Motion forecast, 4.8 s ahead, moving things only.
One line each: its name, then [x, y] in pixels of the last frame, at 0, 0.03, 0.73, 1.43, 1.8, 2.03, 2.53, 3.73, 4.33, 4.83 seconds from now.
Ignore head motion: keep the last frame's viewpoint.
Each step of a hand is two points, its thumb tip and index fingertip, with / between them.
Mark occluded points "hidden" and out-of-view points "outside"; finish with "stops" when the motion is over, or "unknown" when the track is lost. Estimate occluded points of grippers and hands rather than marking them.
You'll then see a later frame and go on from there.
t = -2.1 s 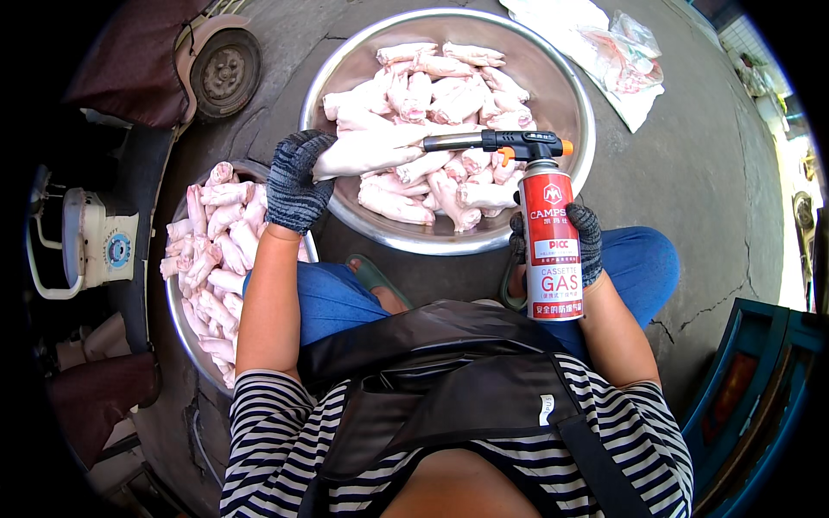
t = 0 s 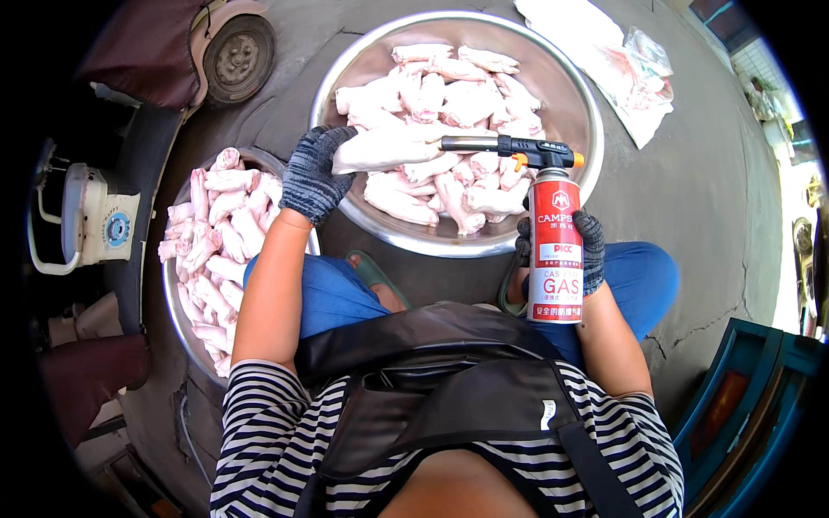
red gas canister with torch head: [556, 233] [556, 231] [571, 217] [566, 215] [566, 220] [563, 221] [564, 225] [563, 232] [556, 236] [560, 238]
pale pig trotter: hidden hidden [248, 355] [248, 355] [252, 359] [250, 360] [268, 333] [385, 153] [386, 156] [382, 169]
left hand: [352, 172]/[351, 135] [358, 174]/[354, 135] [263, 135]/[239, 123] [246, 342]/[244, 325] [248, 341]/[254, 325] [252, 362]/[245, 337] [292, 346]/[263, 329] [358, 178]/[356, 141] [359, 182]/[357, 142] [353, 188]/[356, 149]
right hand: [583, 211]/[533, 205] [583, 210]/[534, 203] [599, 196]/[550, 188] [586, 187]/[542, 188] [592, 199]/[543, 191] [593, 202]/[542, 190] [598, 202]/[544, 188] [592, 220]/[543, 202] [582, 222]/[534, 209] [582, 224]/[536, 217]

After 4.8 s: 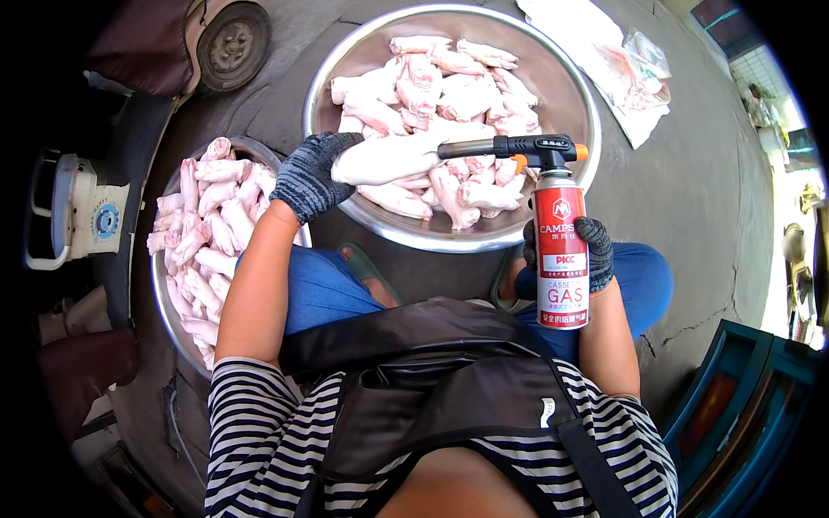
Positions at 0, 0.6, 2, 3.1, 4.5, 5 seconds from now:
left hand: [352, 179]/[357, 139] [358, 188]/[369, 149] [346, 176]/[351, 143] [344, 185]/[352, 146] [338, 193]/[344, 146] [341, 192]/[343, 147]

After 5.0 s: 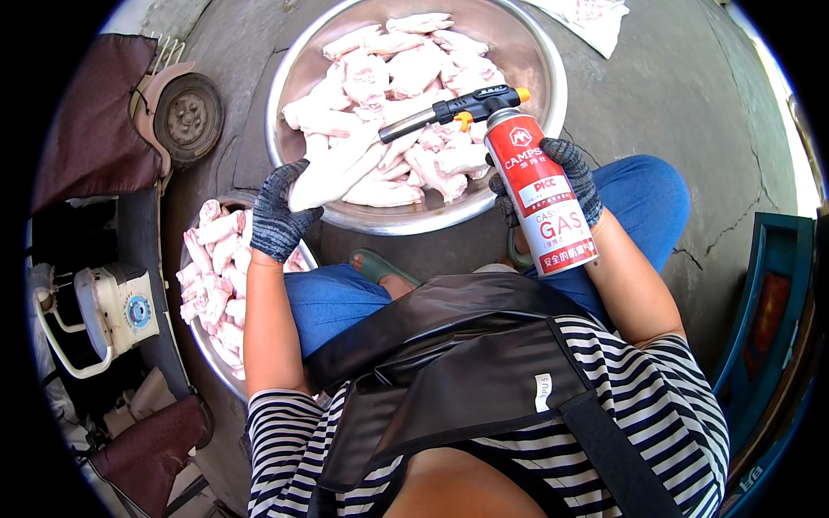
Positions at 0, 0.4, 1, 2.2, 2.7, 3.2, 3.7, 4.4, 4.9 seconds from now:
red gas canister with torch head: [535, 179] [533, 179] [536, 181] [535, 182] [540, 158] [565, 140] [539, 131] [532, 138] [543, 158]
pale pig trotter: [334, 175] [335, 172] [333, 169] [335, 169] [390, 131] hidden hidden hidden hidden
pale pig trotter: [235, 312] [235, 312] [235, 312] [235, 312] [235, 312] [235, 312] [261, 327] [280, 317] [189, 229]
left hand: [317, 209]/[301, 168] [315, 211]/[302, 167] [317, 212]/[301, 169] [314, 199]/[302, 165] [377, 169]/[363, 137] [254, 130]/[242, 115] [279, 314]/[285, 335] [272, 314]/[270, 303] [236, 225]/[200, 214]
right hand: [549, 137]/[495, 159] [545, 137]/[496, 146] [550, 138]/[498, 157] [546, 143]/[494, 161] [561, 120]/[518, 132] [583, 111]/[538, 111] [553, 99]/[509, 110] [551, 108]/[500, 115] [576, 130]/[512, 121]

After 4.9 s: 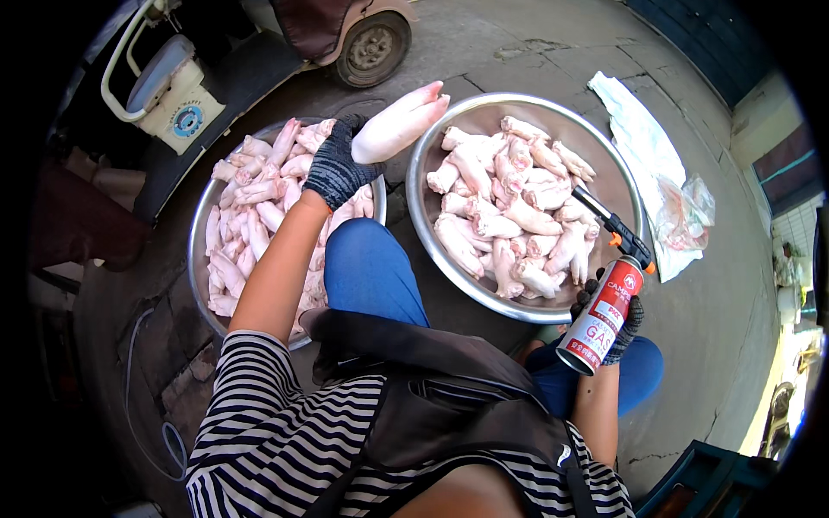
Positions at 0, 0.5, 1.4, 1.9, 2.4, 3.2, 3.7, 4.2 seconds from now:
red gas canister with torch head: [607, 304] [598, 323] [591, 314] stops
pale pig trotter: [399, 124] [494, 195] [497, 196] [497, 201] [497, 208] stops
left hand: [380, 162]/[368, 125] [449, 198]/[459, 169] [455, 200]/[464, 173] [457, 202]/[473, 176] [454, 207]/[473, 185] stops
right hand: [640, 299]/[605, 271] [624, 318]/[589, 294] [615, 303]/[579, 288] stops

